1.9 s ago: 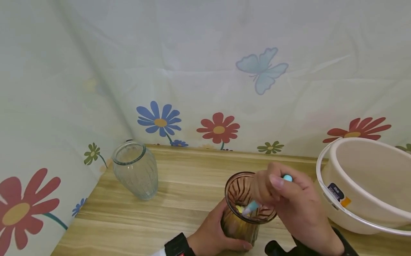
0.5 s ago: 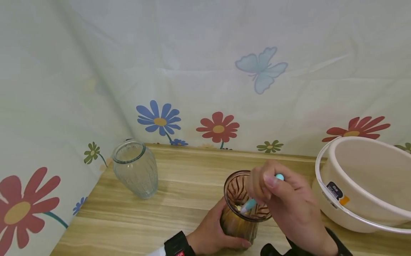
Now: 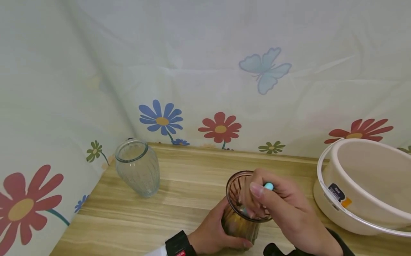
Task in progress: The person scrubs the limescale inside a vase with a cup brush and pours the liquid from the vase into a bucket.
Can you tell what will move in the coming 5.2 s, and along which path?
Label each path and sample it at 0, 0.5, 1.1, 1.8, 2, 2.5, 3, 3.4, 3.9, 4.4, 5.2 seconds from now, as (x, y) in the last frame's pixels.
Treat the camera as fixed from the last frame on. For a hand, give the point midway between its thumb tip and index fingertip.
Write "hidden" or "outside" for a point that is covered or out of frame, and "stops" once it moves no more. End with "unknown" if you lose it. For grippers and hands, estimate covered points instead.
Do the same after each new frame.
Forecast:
yellow sponge cup brush with teal handle: (246, 210) (247, 211) (250, 208) (265, 204) (258, 202) (246, 205) (251, 206) (255, 204) (255, 203) (256, 203) (253, 208)
right hand: (257, 194) (257, 195) (260, 189) (304, 190) (284, 186) (256, 192) (259, 190) (269, 184) unknown

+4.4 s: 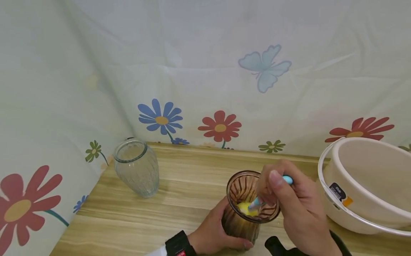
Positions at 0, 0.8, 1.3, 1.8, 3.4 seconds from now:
right hand: (272, 182) (264, 181) unknown

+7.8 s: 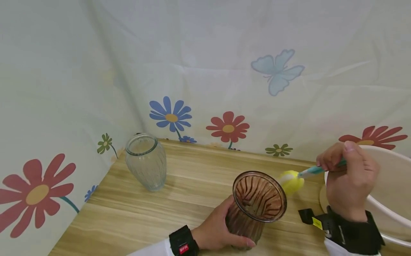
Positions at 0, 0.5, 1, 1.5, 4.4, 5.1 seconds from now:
yellow sponge cup brush with teal handle: (311, 171) (307, 171) (301, 173) (295, 183) (301, 227) (301, 227)
right hand: (338, 154) (332, 151) (324, 149) (329, 164) (308, 243) (267, 221)

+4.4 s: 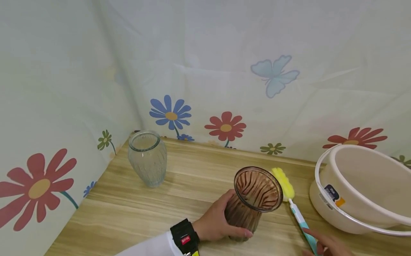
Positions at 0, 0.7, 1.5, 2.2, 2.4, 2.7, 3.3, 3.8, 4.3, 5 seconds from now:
ribbed brown glass vase: (250, 203) (250, 203) (250, 203) (249, 203) (249, 202) (252, 198) (288, 183) (311, 169) (323, 163) (344, 158)
left hand: (250, 209) (250, 209) (249, 207) (248, 205) (247, 207) (247, 205) (259, 194) (276, 177) (288, 164) (313, 148)
right hand: (299, 234) (263, 214) (247, 203) (245, 203) (246, 202) (250, 198) (285, 177) (309, 160) (325, 156) (349, 154)

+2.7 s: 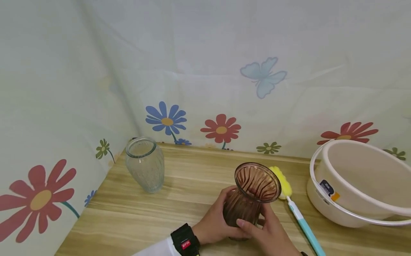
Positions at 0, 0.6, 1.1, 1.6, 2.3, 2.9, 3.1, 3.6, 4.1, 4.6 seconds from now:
ribbed brown glass vase: (249, 197) (282, 180) (302, 165) (313, 159) (331, 152) (333, 152) (333, 152) (332, 152) (328, 152) (325, 157)
left hand: (245, 205) (256, 193) (270, 175) (280, 162) (302, 144) (308, 148) (309, 148) (308, 149) (301, 147) (282, 153)
right hand: (247, 198) (280, 175) (301, 157) (316, 152) (339, 148) (340, 148) (340, 148) (339, 148) (334, 147) (321, 149)

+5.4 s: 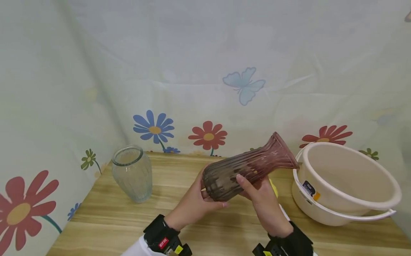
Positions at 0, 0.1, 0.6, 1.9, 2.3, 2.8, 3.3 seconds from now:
ribbed brown glass vase: (247, 170) (239, 169) (214, 165) (179, 154) (175, 154) (172, 155) hidden
left hand: (224, 179) (220, 181) (201, 183) (180, 169) (175, 169) (172, 170) unknown
right hand: (244, 165) (237, 166) (214, 163) (182, 154) (179, 155) (177, 154) unknown

